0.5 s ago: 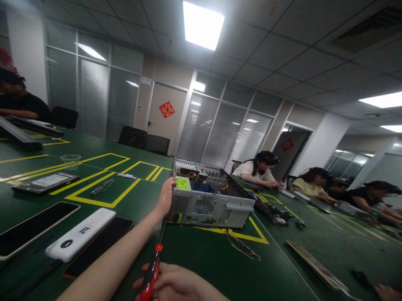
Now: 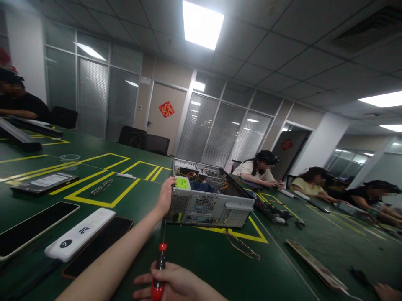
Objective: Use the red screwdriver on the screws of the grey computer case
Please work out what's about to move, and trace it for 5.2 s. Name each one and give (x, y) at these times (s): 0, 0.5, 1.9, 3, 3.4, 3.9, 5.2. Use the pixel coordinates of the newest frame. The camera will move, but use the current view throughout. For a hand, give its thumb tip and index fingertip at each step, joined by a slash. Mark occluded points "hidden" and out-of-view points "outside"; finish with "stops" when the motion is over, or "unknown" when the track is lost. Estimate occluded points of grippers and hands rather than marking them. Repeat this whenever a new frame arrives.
red and black screwdriver: (161, 262) (157, 263) (155, 263) (176, 240) (177, 240) (190, 238) (199, 235)
right hand: (150, 279)/(150, 270) outside/(147, 270) (152, 292)/(144, 277) (170, 263)/(170, 246) (171, 260)/(171, 245) (185, 229)/(181, 245) (199, 223)/(195, 235)

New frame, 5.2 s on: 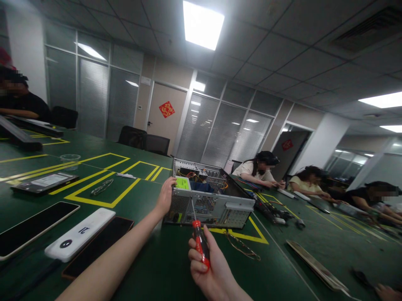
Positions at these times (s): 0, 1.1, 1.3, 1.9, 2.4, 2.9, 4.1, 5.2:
red and black screwdriver: (199, 236) (196, 237) (197, 238) (195, 238) (197, 237) (187, 249) (173, 263) (173, 259)
right hand: (199, 223)/(195, 235) (199, 230)/(189, 235) (198, 231)/(192, 237) (199, 230)/(191, 235) (197, 231)/(192, 236) (188, 239)/(181, 246) (169, 248)/(167, 262) (174, 249)/(167, 259)

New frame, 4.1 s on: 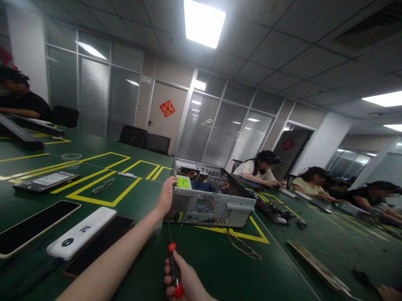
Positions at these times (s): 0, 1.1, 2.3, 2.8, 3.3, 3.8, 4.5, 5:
red and black screwdriver: (174, 262) (174, 258) (173, 255) (172, 260) (168, 258) (171, 257) (163, 259) (166, 260)
right hand: (170, 247)/(168, 261) (175, 248)/(168, 258) (174, 244)/(168, 253) (162, 253)/(164, 255) (166, 252)/(160, 253) (160, 246)/(162, 251) (156, 271)/(155, 256) (149, 270)/(159, 258)

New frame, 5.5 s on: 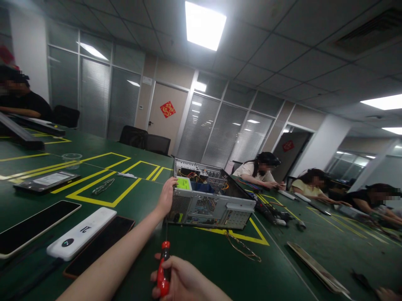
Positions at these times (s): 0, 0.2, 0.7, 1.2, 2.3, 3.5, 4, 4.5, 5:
red and black screwdriver: (165, 259) (175, 257) (178, 256) (175, 257) (167, 261) (171, 258) stops
right hand: (158, 260)/(156, 260) (172, 247)/(165, 266) (180, 244)/(173, 257) (172, 249)/(172, 259) (150, 266)/(159, 257) (175, 252)/(163, 259) (175, 250)/(163, 260) (175, 251)/(166, 260) (175, 249)/(167, 259)

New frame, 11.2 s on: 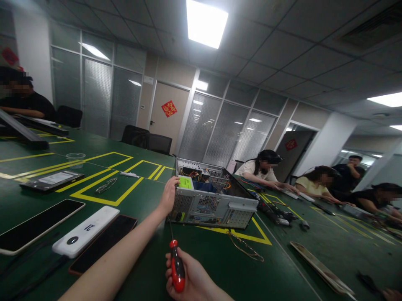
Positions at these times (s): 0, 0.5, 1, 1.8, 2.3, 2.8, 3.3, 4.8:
red and black screwdriver: (175, 258) (179, 257) (178, 256) (190, 240) (190, 238) (190, 236) (178, 232) (186, 230)
right hand: (179, 248)/(168, 255) (172, 247)/(177, 255) (179, 247)/(173, 256) (187, 229)/(187, 239) (186, 227)/(187, 237) (187, 224)/(186, 236) (183, 250)/(174, 230) (181, 226)/(179, 233)

